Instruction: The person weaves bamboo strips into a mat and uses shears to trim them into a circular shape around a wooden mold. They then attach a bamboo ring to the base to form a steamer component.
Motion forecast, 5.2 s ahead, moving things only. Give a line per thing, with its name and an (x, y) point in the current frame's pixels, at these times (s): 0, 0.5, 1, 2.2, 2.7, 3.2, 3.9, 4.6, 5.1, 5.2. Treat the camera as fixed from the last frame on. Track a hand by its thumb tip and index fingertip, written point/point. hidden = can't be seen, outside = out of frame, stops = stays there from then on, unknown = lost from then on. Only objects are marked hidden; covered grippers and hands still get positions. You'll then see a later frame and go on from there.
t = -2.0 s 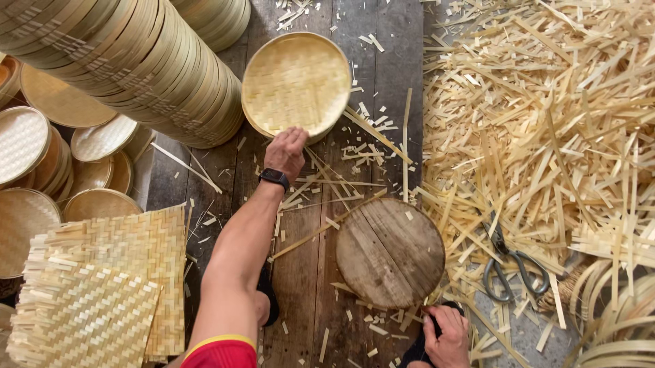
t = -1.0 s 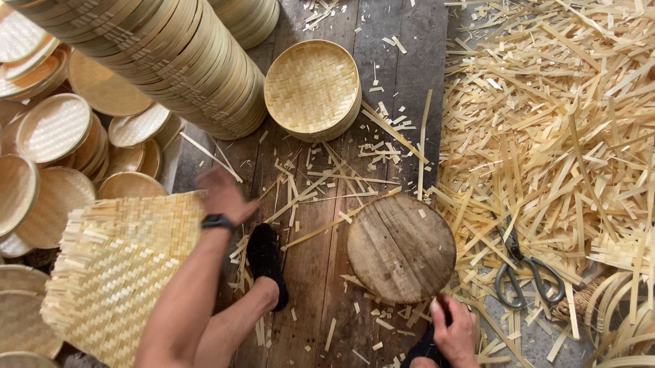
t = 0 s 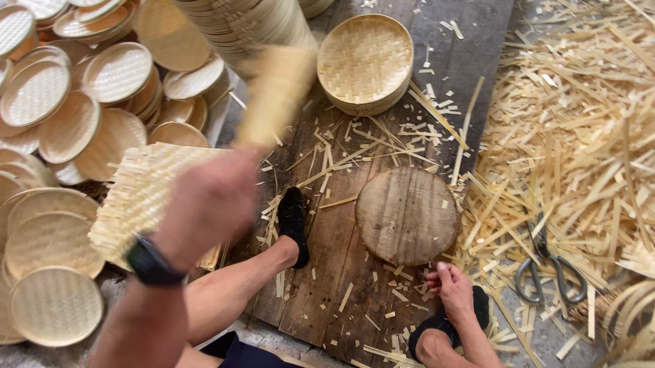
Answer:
woven bamboo mat: (274, 97) (416, 213) (411, 210) (426, 210) stops
thin bamboo ring: hidden hidden hidden outside outside (585, 268) (539, 253) (516, 341) (493, 342) (495, 343)
left hand: (228, 183)/(226, 158) (395, 250)/(394, 233) (359, 204)/(351, 197) (424, 283)/(418, 289) (475, 306)/(470, 305) (484, 195)/(501, 207) (442, 203)/(455, 226) (475, 226)/(489, 268) (451, 200)/(447, 253) (452, 201)/(446, 252)
right hand: (441, 265)/(433, 265) (458, 240)/(458, 235) (456, 239)/(460, 236) outside outside outside outside/(621, 304) (493, 272)/(502, 262) (465, 259)/(462, 240) (465, 258)/(461, 239)

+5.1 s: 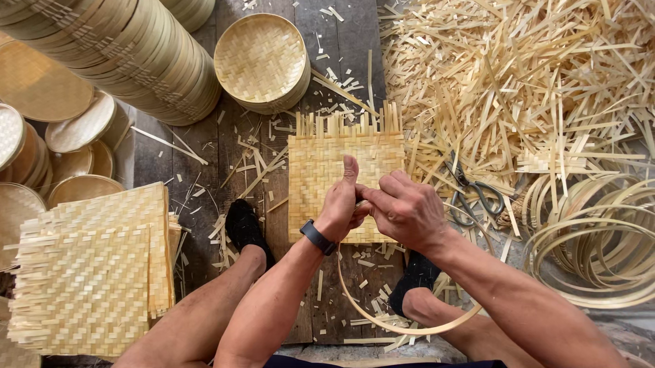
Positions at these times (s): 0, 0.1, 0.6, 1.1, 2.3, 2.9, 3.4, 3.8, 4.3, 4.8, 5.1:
thin bamboo ring: (414, 261) (416, 261) (385, 163) (376, 181) (349, 160) (345, 179) (345, 180) (344, 182) (344, 186) (344, 180) (347, 178)
left hand: (345, 157)/(360, 205) (346, 157)/(360, 203) (299, 142)/(321, 152) (307, 140)/(314, 158) (282, 159)/(293, 155) (299, 182)/(293, 175) (297, 182)/(292, 179) (295, 184)/(291, 180) (294, 186)/(291, 182) (296, 184)/(292, 178) (318, 154)/(311, 139)
right hand: (372, 202)/(362, 186) (371, 202)/(361, 186) (470, 144)/(444, 145) (452, 152)/(427, 168) (414, 155)/(410, 153) (390, 178)/(395, 175) (390, 181)/(396, 175) (390, 181)/(395, 176) (390, 185)/(396, 181) (349, 226)/(341, 174) (346, 214)/(333, 184)

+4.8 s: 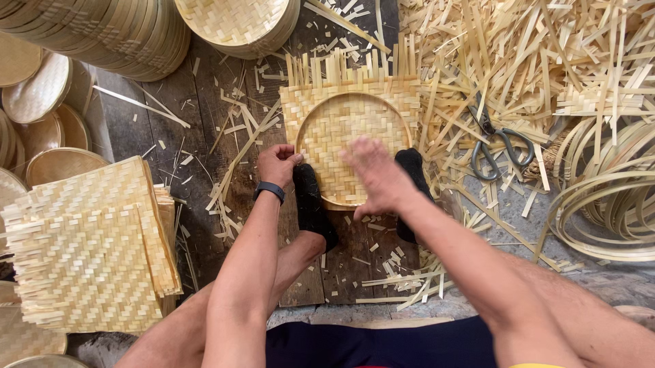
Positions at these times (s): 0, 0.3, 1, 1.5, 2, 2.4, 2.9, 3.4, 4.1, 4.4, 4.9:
woven bamboo mat: (352, 141) (355, 145) (360, 142) (359, 141) (352, 156) (351, 161) (354, 162) (357, 165) (359, 154) (357, 159) (360, 132)
thin bamboo ring: (354, 149) (358, 151) (359, 146) (358, 150) (352, 153) (351, 159) (354, 160) (357, 164) (359, 154) (357, 159) (359, 137)
left hand: (300, 156)/(294, 149) (321, 122)/(312, 104) (344, 90)/(344, 87) (345, 95)/(349, 89) (347, 88)/(341, 101) (349, 90)/(340, 107) (304, 88)/(307, 89) (307, 114)/(310, 138) (261, 153)/(273, 163) (292, 149)/(293, 155) (254, 138)/(276, 138)
right hand: (363, 207)/(351, 148) (359, 191)/(342, 160) (347, 206)/(342, 160) (330, 192)/(335, 163) (361, 91)/(360, 91) (385, 94)/(389, 114) (318, 97)/(333, 110) (318, 104)/(329, 102) (554, 202)/(561, 190) (450, 195)/(453, 186) (451, 123)/(431, 137)

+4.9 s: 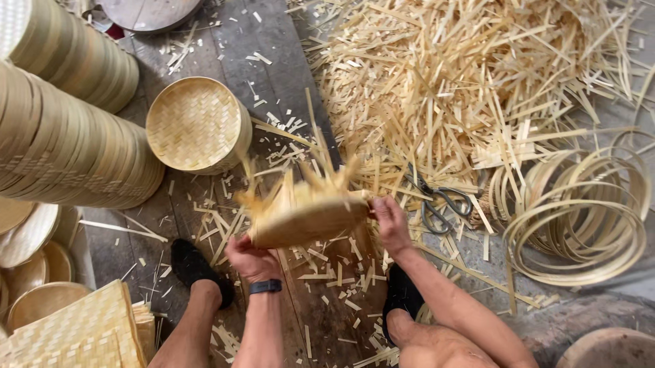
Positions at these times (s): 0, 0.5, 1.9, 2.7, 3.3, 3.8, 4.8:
woven bamboo mat: (309, 217) (332, 233) (342, 226) (342, 223) (341, 224) (338, 229) (332, 232)
thin bamboo ring: (309, 221) (332, 233) (342, 224) (342, 223) (341, 224) (338, 229) (334, 231)
round wooden mold: hidden (332, 231) (343, 221) (343, 222) (343, 222) (339, 229) (335, 231)
dark metal shears: (436, 199) (436, 199) (401, 222) (405, 212) (393, 212) stops
left hand: (224, 238)/(243, 234) (284, 220)/(263, 216) (371, 233)/(332, 196) (368, 241)/(341, 195) (360, 249)/(348, 197) (346, 264)/(356, 214) (357, 254)/(346, 206)
right hand: (376, 196)/(369, 208) (404, 212)/(408, 211) (401, 231)/(420, 220) (405, 217)/(419, 211) (400, 211)/(407, 205) (403, 212)/(416, 212) (401, 208)/(412, 204)

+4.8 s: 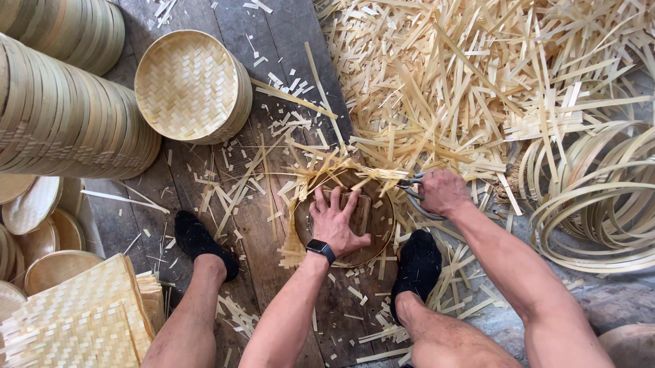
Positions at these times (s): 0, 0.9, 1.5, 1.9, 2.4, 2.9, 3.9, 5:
dark metal shears: (411, 187) (412, 185) (406, 173) (412, 172) (414, 169) (405, 171) (385, 176) (433, 167)
left hand: (367, 241)/(357, 188) (374, 228)/(328, 183) (356, 253)/(347, 188) (370, 224)/(316, 186) (363, 248)/(346, 184) (352, 254)/(363, 192) (356, 250)/(359, 195) (354, 173)/(343, 172)
right hand: (419, 188)/(432, 184) (426, 179)/(429, 183) (416, 179)/(420, 175) (414, 178)/(420, 184) (412, 180)/(421, 178) (408, 177)/(416, 176) (408, 175)/(417, 173) (380, 200)/(386, 204)

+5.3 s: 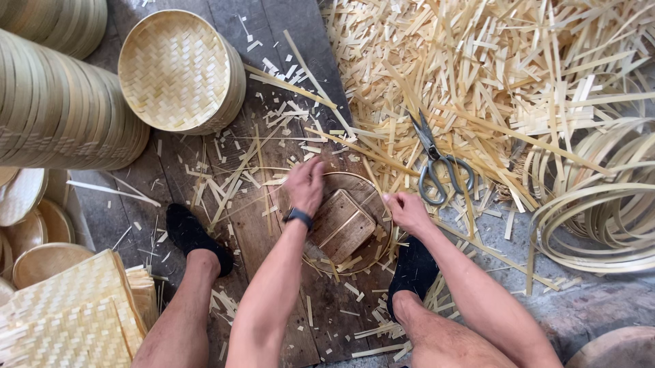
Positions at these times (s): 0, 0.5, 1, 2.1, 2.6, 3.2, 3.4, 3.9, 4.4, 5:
woven bamboo mat: (340, 223) (340, 227) (340, 210) (333, 187) (299, 198) (313, 208) (324, 204) (330, 170) (160, 68) (162, 70)
thin bamboo ring: (340, 223) (340, 227) (340, 210) (333, 187) (299, 198) (313, 208) (324, 204) (330, 170) (160, 68) (162, 70)
round wooden mold: (340, 223) (339, 227) (340, 208) (354, 189) (381, 211) (332, 200) stops
left hand: (321, 162)/(318, 159) (292, 215)/(287, 216) (309, 241)/(314, 242) (322, 222)/(307, 191) (243, 200)/(257, 204) (248, 188)/(260, 184) (273, 177)/(263, 170) (325, 232)/(336, 215) (193, 130)/(199, 113) (198, 128)/(191, 110)
right hand: (383, 198)/(388, 211) (381, 217)/(385, 221) (383, 221)/(385, 227) (338, 225)/(388, 165) (409, 227)/(390, 200) (383, 226)/(375, 230) (399, 233)/(400, 229) (394, 236)/(394, 233) (393, 234)/(394, 232) (392, 230)/(394, 229)

